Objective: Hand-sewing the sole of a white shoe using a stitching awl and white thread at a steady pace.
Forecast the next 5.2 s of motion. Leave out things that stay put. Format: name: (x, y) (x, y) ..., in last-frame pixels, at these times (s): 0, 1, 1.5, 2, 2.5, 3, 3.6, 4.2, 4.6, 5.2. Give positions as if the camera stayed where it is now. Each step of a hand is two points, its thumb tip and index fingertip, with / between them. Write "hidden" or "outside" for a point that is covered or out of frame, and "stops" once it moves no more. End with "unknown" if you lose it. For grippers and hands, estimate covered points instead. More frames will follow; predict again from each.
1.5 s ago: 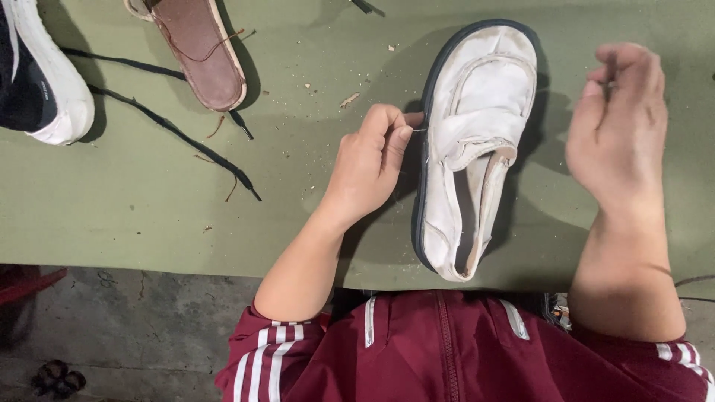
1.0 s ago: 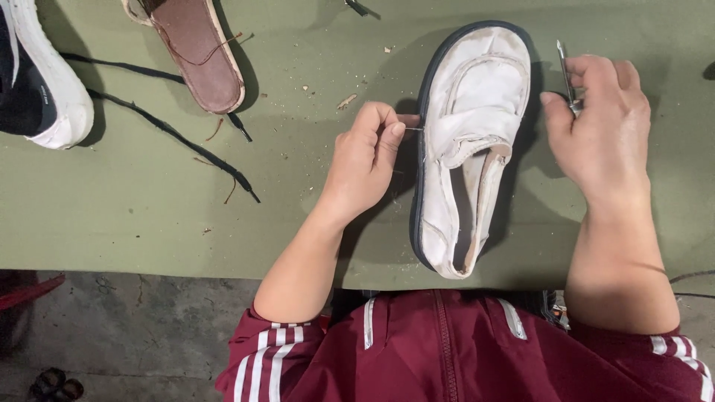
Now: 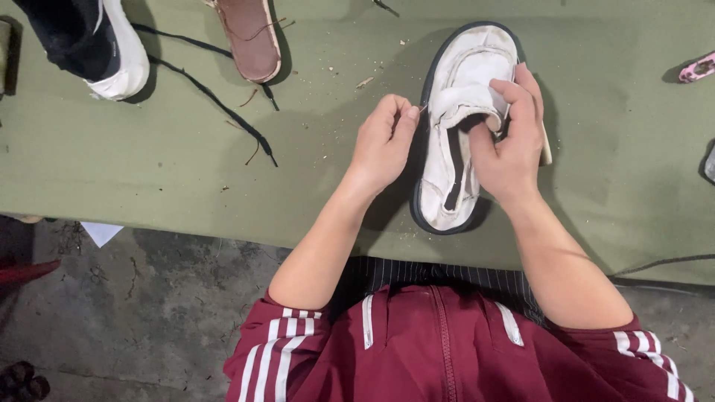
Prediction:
white loafer with dark sole: (465, 125) (463, 126) (457, 130) (452, 132) (452, 128) (454, 129) (446, 126) (443, 118) (441, 119) (448, 120)
wooden-handled stitching awl: (544, 136) (544, 136) (544, 136) (544, 136) (544, 136) (546, 122) (471, 158) (455, 123) (451, 127) (450, 132)
white thread: (423, 108) (399, 126) (380, 129) (383, 118) (383, 118) (383, 118) hidden hidden hidden hidden
left hand: (409, 110)/(407, 127) (375, 125)/(378, 140) (342, 130)/(345, 145) (385, 134)/(381, 119) (406, 133)/(390, 117) (431, 149)/(409, 112) (401, 125)/(412, 110) (406, 117)/(413, 98) (398, 121)/(417, 97) (407, 121)/(418, 93)
right hand: (488, 124)/(496, 86) (495, 117)/(502, 102) (492, 124)/(490, 102) (489, 123)/(484, 97) (535, 135)/(561, 108) (551, 152)/(561, 143) (483, 172)/(492, 162) (474, 138)/(499, 144) (464, 145)/(488, 147) (467, 147)/(476, 133)

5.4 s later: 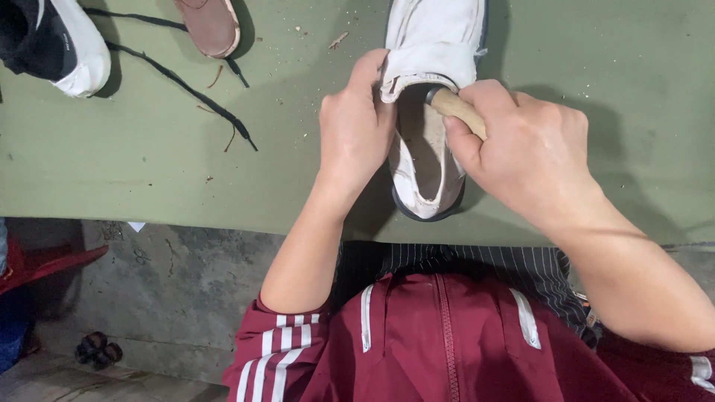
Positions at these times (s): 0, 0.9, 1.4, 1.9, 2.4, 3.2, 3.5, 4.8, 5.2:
white loafer with dark sole: (431, 85) (425, 90) (417, 92) (417, 93) (422, 93) (426, 92) (427, 91) stops
wooden-handled stitching awl: (441, 99) (433, 106) (427, 107) (425, 105) (430, 105) (433, 103) stops
left hand: (380, 92)/(395, 60) (370, 94)/(388, 61) (368, 93)/(379, 58) (368, 94)/(379, 60) (366, 97)/(382, 61) (368, 102)/(387, 63) (366, 105)/(389, 60) (388, 106)/(382, 74) (380, 104)/(383, 85)
right hand: (460, 118)/(471, 100) (446, 122)/(466, 106) (439, 122)/(467, 117) (436, 123)/(466, 120) (447, 121)/(473, 117) (446, 119)/(474, 111) (447, 118)/(474, 113) (454, 127)/(478, 109) (452, 125)/(485, 119)

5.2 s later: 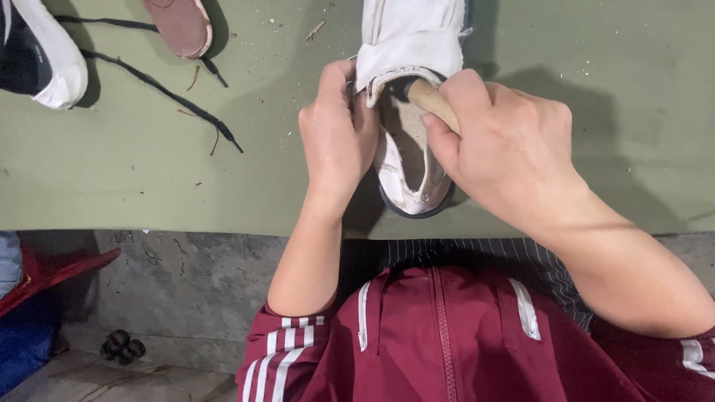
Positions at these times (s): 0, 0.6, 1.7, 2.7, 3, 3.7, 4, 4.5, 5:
white loafer with dark sole: (412, 78) (415, 80) (409, 59) (406, 62) (405, 61) (401, 63) (399, 59) (393, 61) (391, 59)
wooden-handled stitching awl: (420, 93) (441, 97) (457, 97) (444, 97) (450, 94) (449, 88) (436, 95) (442, 103) hidden
left hand: (357, 97)/(360, 76) (372, 99)/(368, 77) (386, 101)/(376, 80) (389, 102)/(378, 79) (387, 101)/(378, 80) (382, 99)/(375, 81) (381, 99)/(375, 79) (375, 97)/(372, 79) (365, 99)/(370, 78)
right hand: (436, 114)/(470, 106) (446, 109)/(466, 93) (450, 105)/(469, 102) (437, 105)/(468, 98) (446, 99)/(474, 90) (448, 90)/(459, 87) (429, 99)/(461, 95) (436, 102)/(465, 109) (451, 101)/(476, 101)

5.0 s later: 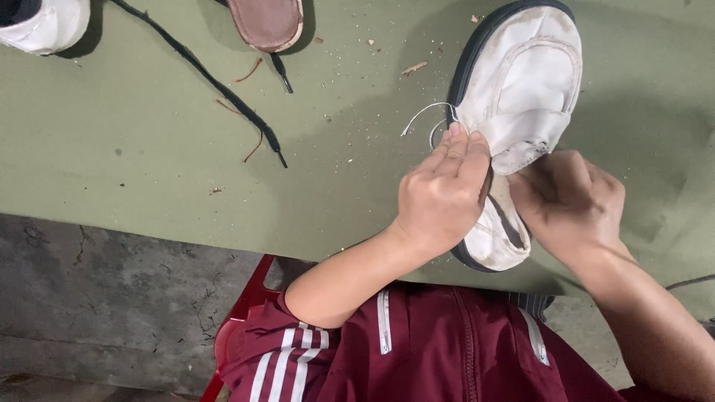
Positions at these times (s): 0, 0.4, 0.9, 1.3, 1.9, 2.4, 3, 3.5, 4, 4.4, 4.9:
white thread: (428, 108) (428, 108) (428, 108) (428, 108) (428, 108) (450, 112) (448, 111) (448, 113) (449, 114) (448, 109) (449, 106)
left hand: (467, 159)/(479, 141) (465, 157)/(477, 142) (465, 156)/(475, 143) (469, 159)/(477, 143) (485, 169)/(475, 143) (430, 115)/(434, 98) (425, 109)/(427, 102) (424, 101)/(424, 110) (429, 118)/(418, 125) (430, 101)/(431, 103) (435, 95)/(434, 97)
right hand: (525, 174)/(548, 180) (533, 165)/(540, 164) (527, 165)/(532, 163) (523, 163)/(532, 162) (512, 168)/(551, 177) (510, 166)/(534, 156) (530, 153)/(546, 161) (531, 158)/(538, 159) (527, 156)/(529, 151) (531, 155)/(535, 156) (525, 159)/(538, 164)

